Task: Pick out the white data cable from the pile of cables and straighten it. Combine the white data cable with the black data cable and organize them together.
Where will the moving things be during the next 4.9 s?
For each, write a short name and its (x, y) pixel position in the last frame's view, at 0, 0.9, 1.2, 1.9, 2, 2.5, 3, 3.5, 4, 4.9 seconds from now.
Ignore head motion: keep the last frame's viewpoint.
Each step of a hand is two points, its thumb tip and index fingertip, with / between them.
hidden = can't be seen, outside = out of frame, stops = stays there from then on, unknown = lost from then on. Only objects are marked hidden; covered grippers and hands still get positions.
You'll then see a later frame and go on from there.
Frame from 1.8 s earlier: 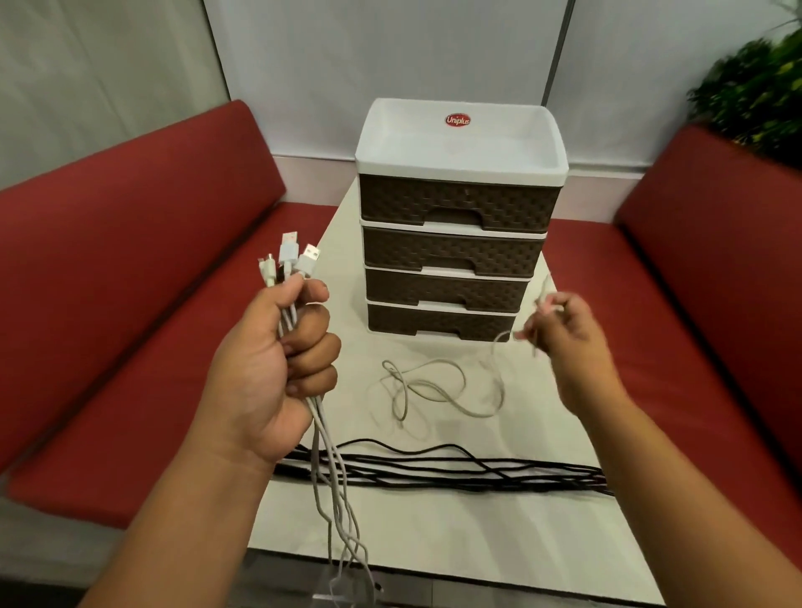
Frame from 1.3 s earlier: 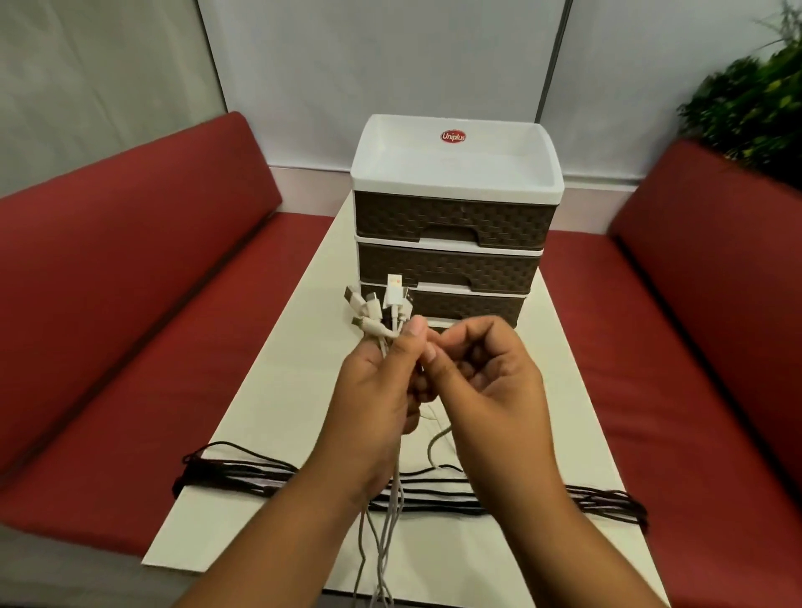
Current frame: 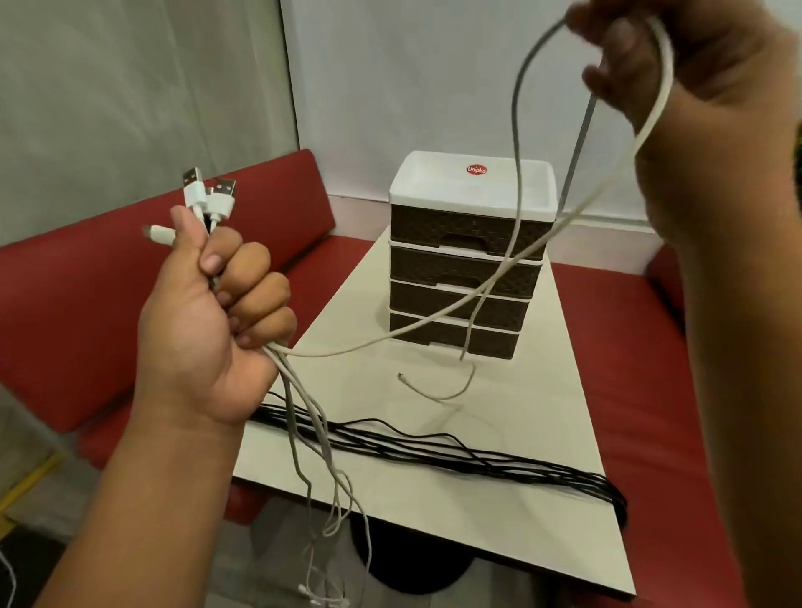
single white data cable: hidden (166, 482) outside hidden hidden hidden hidden hidden hidden hidden
bundle of white data cables: hidden outside outside (29, 560) (70, 541) (163, 451) (150, 418) (94, 375) (105, 372) (189, 312)
bundle of black data cables: (432, 454) (432, 454) (432, 454) (432, 454) (432, 454) (432, 454) (432, 454) (262, 453) (300, 417) (267, 370)

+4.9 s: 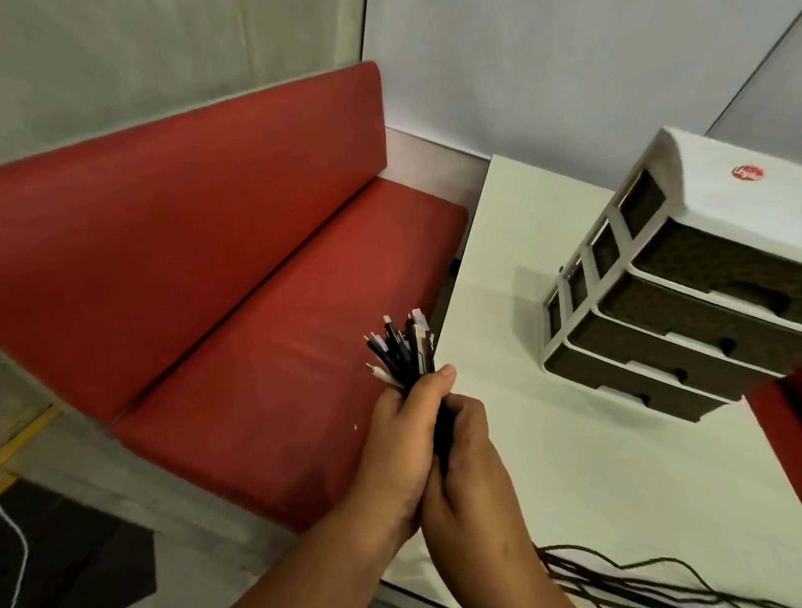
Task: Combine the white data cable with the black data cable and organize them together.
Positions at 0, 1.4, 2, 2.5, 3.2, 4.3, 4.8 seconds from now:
bundle of white data cables: (407, 382) hidden hidden outside outside (668, 511) (676, 513)
bundle of black data cables: (444, 432) hidden hidden hidden hidden outside outside

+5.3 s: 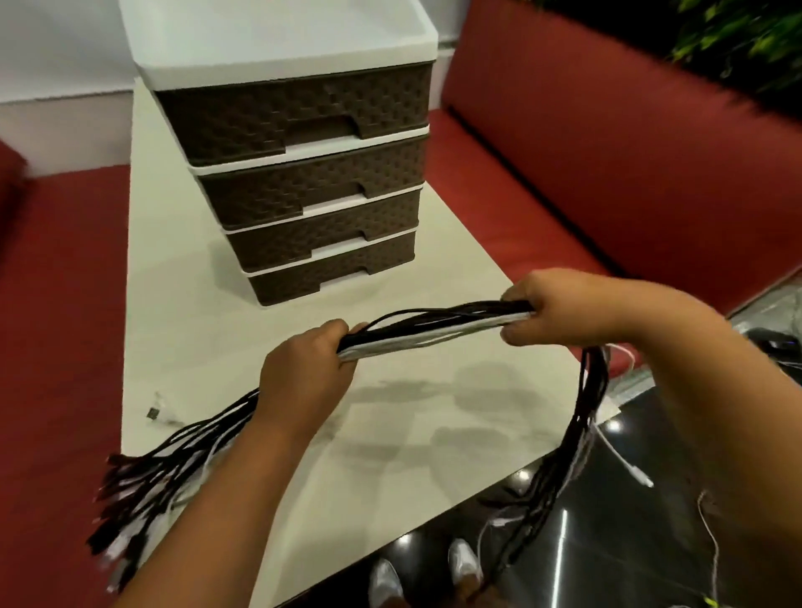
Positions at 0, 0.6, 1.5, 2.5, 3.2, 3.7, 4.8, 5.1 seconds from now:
bundle of white data cables: (432, 336) (426, 372) (494, 345) (495, 327) (465, 347) (458, 352) (392, 372) (387, 376)
bundle of black data cables: (432, 321) (426, 361) (480, 341) (480, 332) (459, 341) (454, 345) (388, 362) (383, 367)
left hand: (352, 341)/(343, 349) (387, 401)/(360, 388) (453, 345)/(435, 359) (427, 367)/(427, 358) (438, 360)/(432, 354) (447, 346)/(434, 358) (375, 393)/(371, 386) (363, 409)/(350, 391)
right hand: (502, 334)/(524, 333) (486, 358)/(498, 363) (593, 345)/(604, 336) (605, 280)/(610, 271) (545, 302)/(521, 259) (476, 336)/(479, 339) (422, 372)/(402, 350) (394, 362)/(408, 350)

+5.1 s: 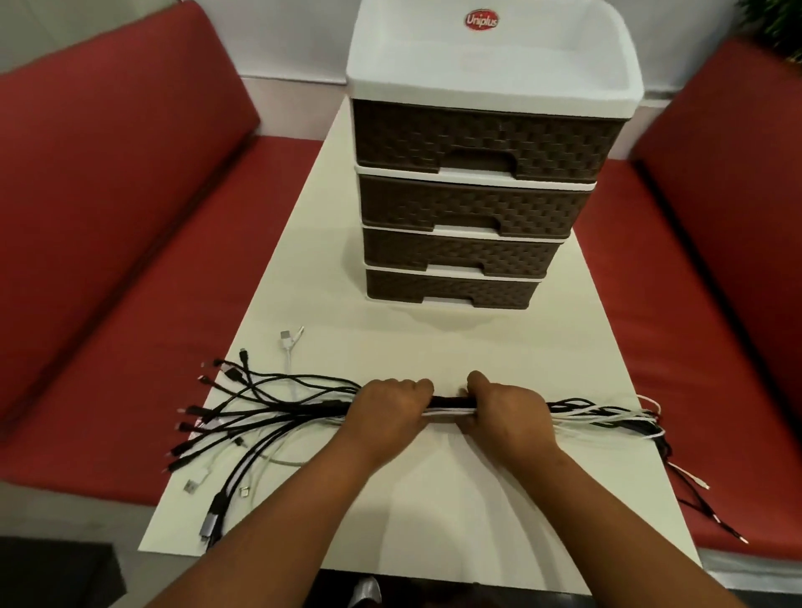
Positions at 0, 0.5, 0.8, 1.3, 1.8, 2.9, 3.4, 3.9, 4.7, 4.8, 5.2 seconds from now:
bundle of white data cables: (447, 412) (401, 411) (392, 420) (315, 416) (390, 502) hidden hidden hidden hidden hidden hidden
bundle of black data cables: (447, 402) (401, 399) (392, 405) (321, 405) (356, 428) hidden hidden hidden hidden hidden hidden
left hand: (412, 432)/(407, 409) (309, 430)/(299, 406) (316, 401)/(314, 390) (277, 408)/(272, 377) (286, 388)/(349, 431) unknown
right hand: (459, 403)/(479, 398) (471, 404)/(480, 400) (457, 425)/(454, 371) (304, 434)/(327, 442) (328, 427)/(338, 444) outside unknown

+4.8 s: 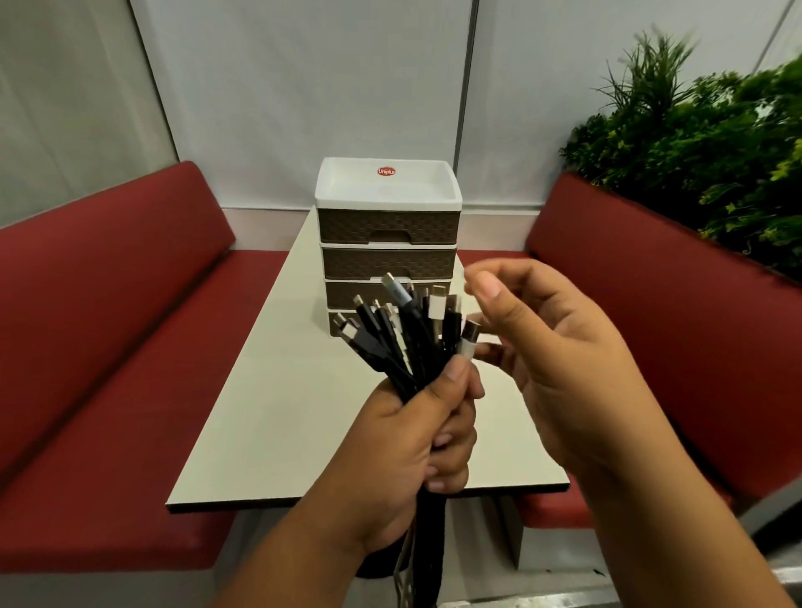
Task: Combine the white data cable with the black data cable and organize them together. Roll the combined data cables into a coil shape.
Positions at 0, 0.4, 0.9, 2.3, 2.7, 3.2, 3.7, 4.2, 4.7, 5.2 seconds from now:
bundle of white data cables: (405, 552) (422, 555) (405, 576) (441, 434) (428, 447) (410, 407) (426, 407) (489, 341) (494, 352) (375, 431)
bundle of black data cables: (431, 514) (450, 525) (470, 428) (428, 388) (418, 408) (403, 388) (432, 388) (489, 318) (495, 330) (360, 432)
left hand: (467, 361)/(482, 401) (509, 387)/(515, 441) (518, 421)/(523, 460) (335, 211)/(352, 235) (309, 248)/(326, 271) (300, 340)/(287, 338) (415, 447)/(392, 355) (455, 464)/(421, 478) (425, 328)/(433, 390) (173, 219)/(167, 254)
right hand: (471, 290)/(461, 294) (509, 318)/(506, 333) (484, 347)/(445, 348) (418, 467)/(467, 483) (428, 495)/(459, 517) (411, 429)/(437, 443) (423, 417)/(443, 424) (549, 351)/(603, 332) (528, 428)/(561, 416) (430, 540)/(445, 545)

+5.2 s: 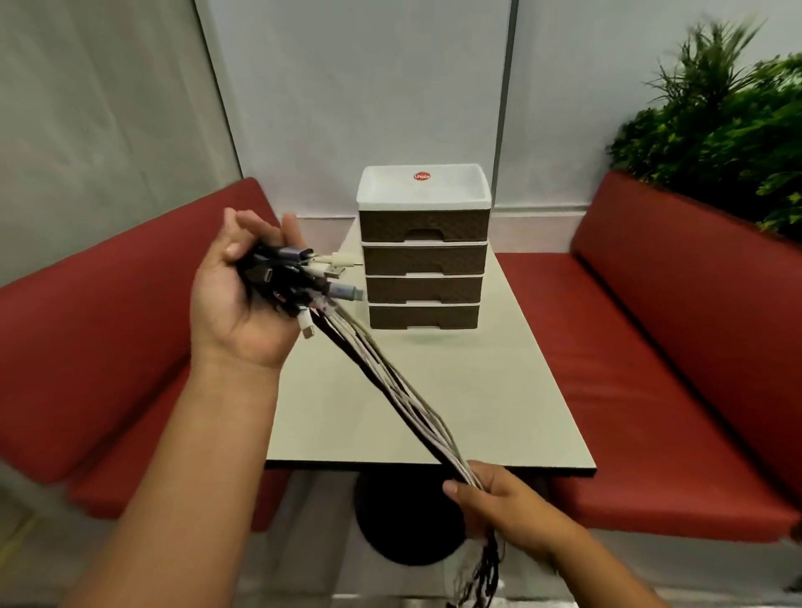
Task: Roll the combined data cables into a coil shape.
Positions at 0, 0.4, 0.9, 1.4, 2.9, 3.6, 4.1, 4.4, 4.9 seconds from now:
bundle of white data cables: (395, 382) (357, 433) (405, 486) (450, 441) (428, 320) (362, 366) (407, 362) (429, 404) (448, 429)
bundle of black data cables: (382, 382) (331, 410) (386, 467) (437, 454) (428, 320) (356, 354) (407, 362) (419, 410) (442, 435)
left hand: (246, 210)/(242, 233) (275, 271)/(292, 287) (446, 409)/(443, 438) (477, 449)/(480, 450) (399, 238)/(374, 258) (319, 278)/(323, 292) (425, 318)/(417, 327) (445, 333)/(458, 364) (450, 437)/(469, 418)
right hand: (445, 488)/(460, 497) (420, 507)/(455, 513) (456, 470)/(494, 468) (484, 414)/(504, 399) (478, 419)/(481, 421) (408, 455)/(425, 455) (428, 413)/(420, 393) (438, 401)/(426, 365) (467, 408)/(463, 362)

